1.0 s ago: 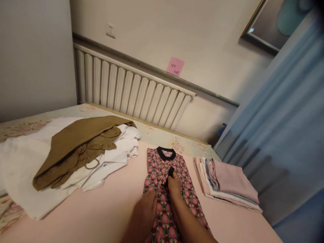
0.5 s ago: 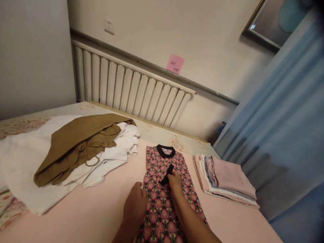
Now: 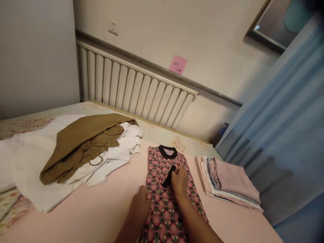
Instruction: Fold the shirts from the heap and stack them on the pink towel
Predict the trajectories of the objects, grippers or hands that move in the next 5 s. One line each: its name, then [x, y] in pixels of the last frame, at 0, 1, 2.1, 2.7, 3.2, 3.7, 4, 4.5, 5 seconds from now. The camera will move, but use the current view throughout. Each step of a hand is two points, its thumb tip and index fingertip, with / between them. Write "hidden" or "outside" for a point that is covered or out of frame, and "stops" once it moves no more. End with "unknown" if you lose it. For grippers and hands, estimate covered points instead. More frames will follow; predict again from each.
pink floral shirt with black collar: [167, 192] [167, 192] [175, 208] [183, 222] [189, 230] [185, 227] [182, 224] [184, 223] [180, 220]
left hand: [146, 196]/[148, 196] [148, 198]/[152, 200] [151, 223]/[152, 211] outside outside outside outside outside outside
right hand: [174, 170]/[177, 163] [148, 146]/[150, 145] [213, 224]/[207, 211] outside/[212, 231] outside outside outside outside outside

